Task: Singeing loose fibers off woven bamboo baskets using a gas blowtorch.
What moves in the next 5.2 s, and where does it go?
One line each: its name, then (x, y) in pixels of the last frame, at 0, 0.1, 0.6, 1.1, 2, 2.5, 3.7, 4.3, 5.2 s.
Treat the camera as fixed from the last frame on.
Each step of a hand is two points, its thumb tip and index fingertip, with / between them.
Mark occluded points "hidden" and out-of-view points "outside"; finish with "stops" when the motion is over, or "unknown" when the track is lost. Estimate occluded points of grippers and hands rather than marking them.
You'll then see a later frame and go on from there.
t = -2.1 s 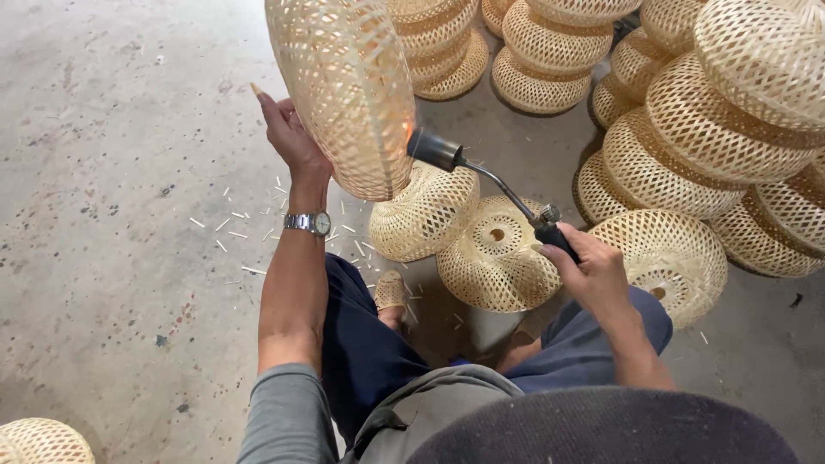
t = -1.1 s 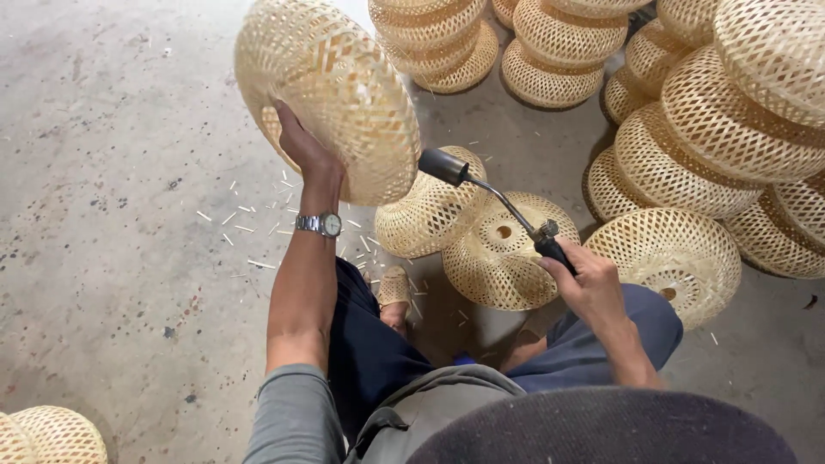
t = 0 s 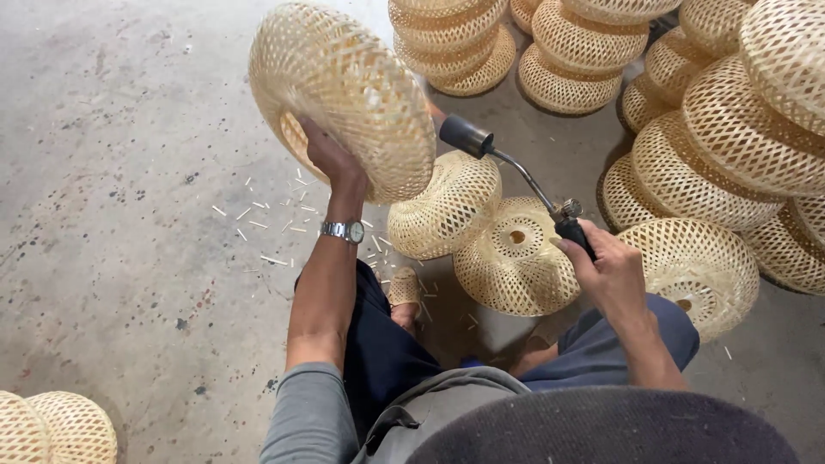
round woven bamboo basket: (343, 103) (345, 91) (349, 111) (346, 103) (370, 89) (375, 91) (391, 108) (420, 129) (417, 173)
gas blowtorch with black handle: (521, 170) (512, 181) (512, 168) (508, 165) (561, 93) (555, 136) (563, 112) (657, 70) (648, 74)
left hand: (299, 120)/(317, 100) (305, 120)/(327, 105) (330, 135)/(346, 152) (357, 145)/(361, 158) (414, 175)/(389, 181) (427, 179)/(403, 180) (439, 187)/(415, 185) (426, 197)/(406, 188) (341, 165)/(365, 162)
right hand: (559, 246)/(567, 225) (557, 246)/(564, 223) (550, 236)/(555, 215) (559, 226)/(562, 203) (620, 167)/(626, 143) (625, 192)/(623, 170) (618, 185)/(633, 150) (731, 126)/(742, 97) (729, 134)/(736, 107)

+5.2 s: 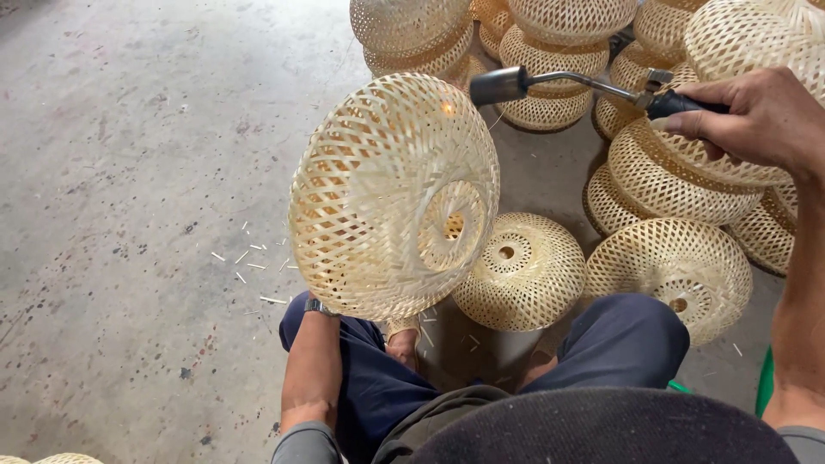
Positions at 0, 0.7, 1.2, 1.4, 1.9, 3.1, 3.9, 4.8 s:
round woven bamboo basket: (394, 196) (371, 185) (365, 187) (359, 187) (365, 194) (348, 170) (348, 170) (327, 149)
gas blowtorch with black handle: (593, 82) (565, 99) (569, 107) (575, 112) (584, 109) (560, 164) (543, 138) (532, 174)
left hand: (320, 196)/(344, 191) (313, 237)/(335, 225) (303, 245)/(325, 228) (297, 245)/(320, 226) (292, 245)/(314, 222) (293, 211)/(311, 185) (284, 214)/(304, 189) (276, 197)/(295, 171)
right hand: (674, 128)/(678, 104) (646, 139)/(649, 120) (639, 150)/(648, 124) (648, 155)/(651, 134) (667, 144)/(666, 126) (626, 202)/(629, 183) (599, 181)/(603, 161) (593, 215)/(586, 192)

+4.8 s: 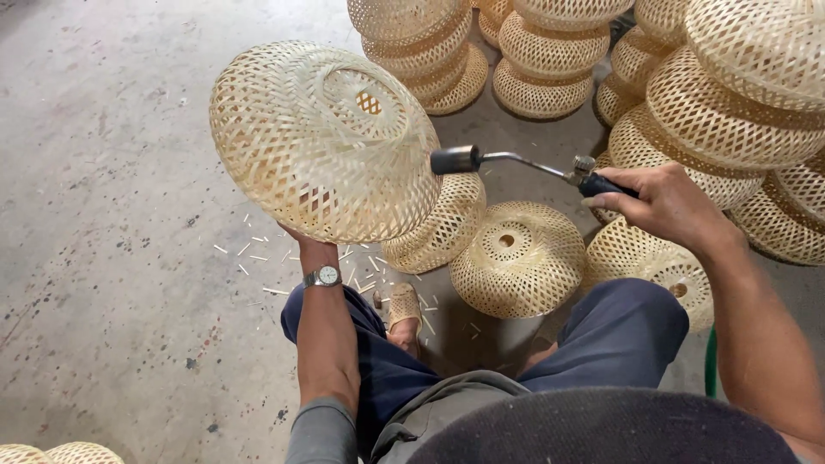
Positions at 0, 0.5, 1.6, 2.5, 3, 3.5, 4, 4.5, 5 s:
round woven bamboo basket: (325, 142) (333, 147) (376, 166) (367, 158) (367, 163) (365, 165) (343, 168) (336, 174) (325, 162)
gas blowtorch with black handle: (534, 164) (537, 117) (544, 87) (525, 99) (501, 150) (495, 150) (495, 166) (507, 187) (486, 147)
left hand: (274, 192)/(292, 165) (281, 191)/(301, 167) (303, 189)/(329, 191) (323, 179)/(318, 160) (309, 183)/(327, 171) (304, 189)/(318, 166) (288, 200)/(301, 173) (286, 216)/(300, 186) (284, 214)/(304, 184)
right hand: (597, 205)/(589, 182) (596, 164)/(598, 142) (602, 124)/(609, 105) (605, 139)/(603, 110) (579, 178)/(572, 156) (566, 189)/(561, 165) (567, 213)/(561, 187) (576, 221)/(569, 199) (560, 189)/(553, 162)

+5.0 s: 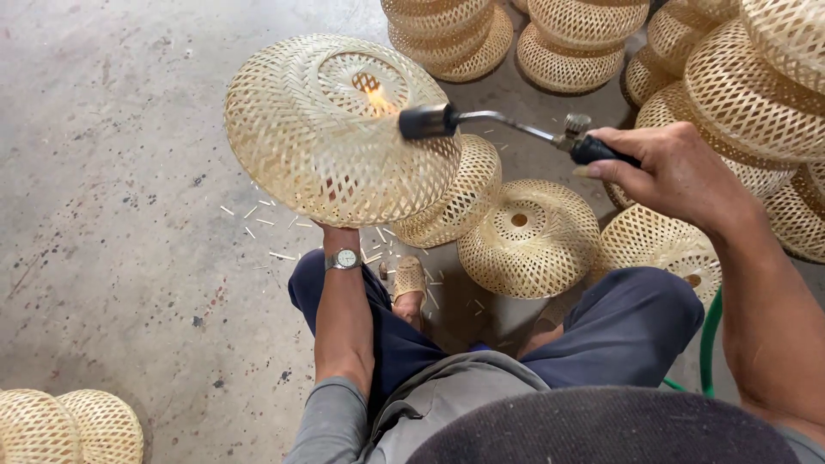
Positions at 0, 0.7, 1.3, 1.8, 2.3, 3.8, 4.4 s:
round woven bamboo basket: (343, 130) (349, 127) (359, 128) (360, 140) (331, 123) (326, 130) (323, 118)
gas blowtorch with black handle: (518, 125) (515, 78) (544, 89) (583, 48) (565, 131) (521, 158) (506, 186)
left hand: (298, 183)/(320, 153) (304, 201)/(326, 169) (294, 206)/(317, 172) (288, 205)/(312, 171) (290, 175)/(315, 138) (275, 172)/(280, 141) (271, 161)/(282, 135)
right hand: (594, 175)/(589, 145) (592, 135)/(597, 97) (622, 140)/(627, 98) (657, 101)/(666, 68) (640, 184)/(641, 160) (577, 211)/(571, 189) (572, 225)/(564, 199)

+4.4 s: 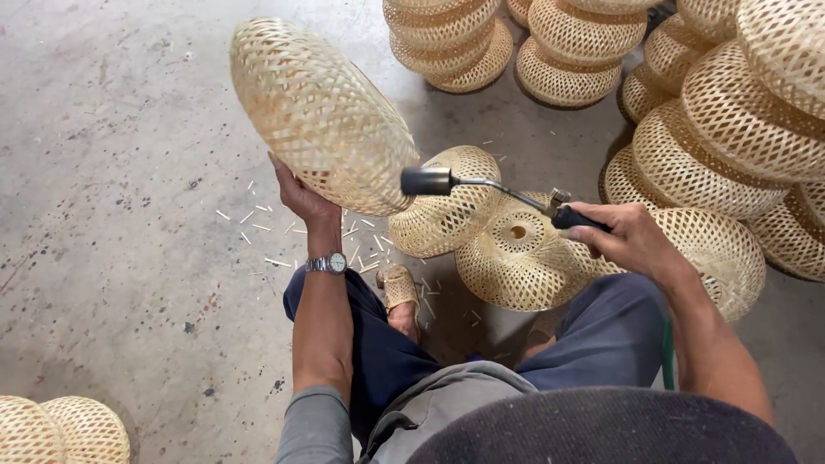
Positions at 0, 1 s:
round woven bamboo basket: (325, 117) (375, 144)
gas blowtorch with black handle: (505, 189) (546, 55)
left hand: (271, 158)/(284, 133) (297, 161)/(322, 153)
right hand: (570, 230)/(562, 204) (622, 115)/(618, 92)

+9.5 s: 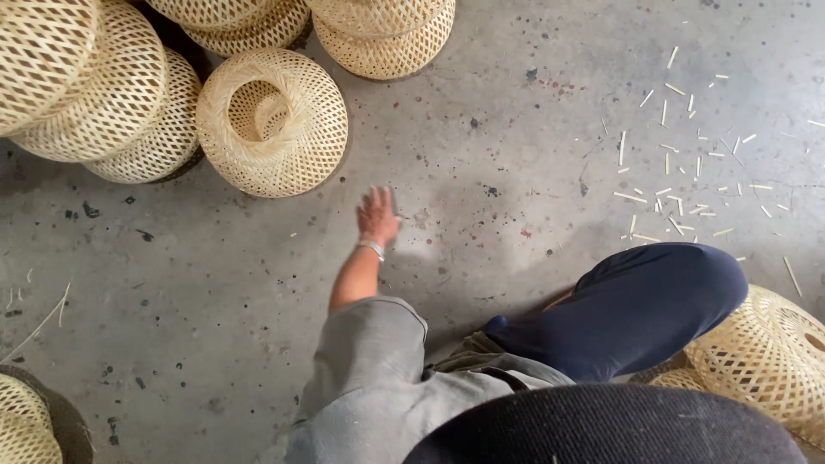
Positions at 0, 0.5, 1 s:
left hand: (401, 219)/(384, 184) (528, 271)/(512, 235) (803, 337)/outside

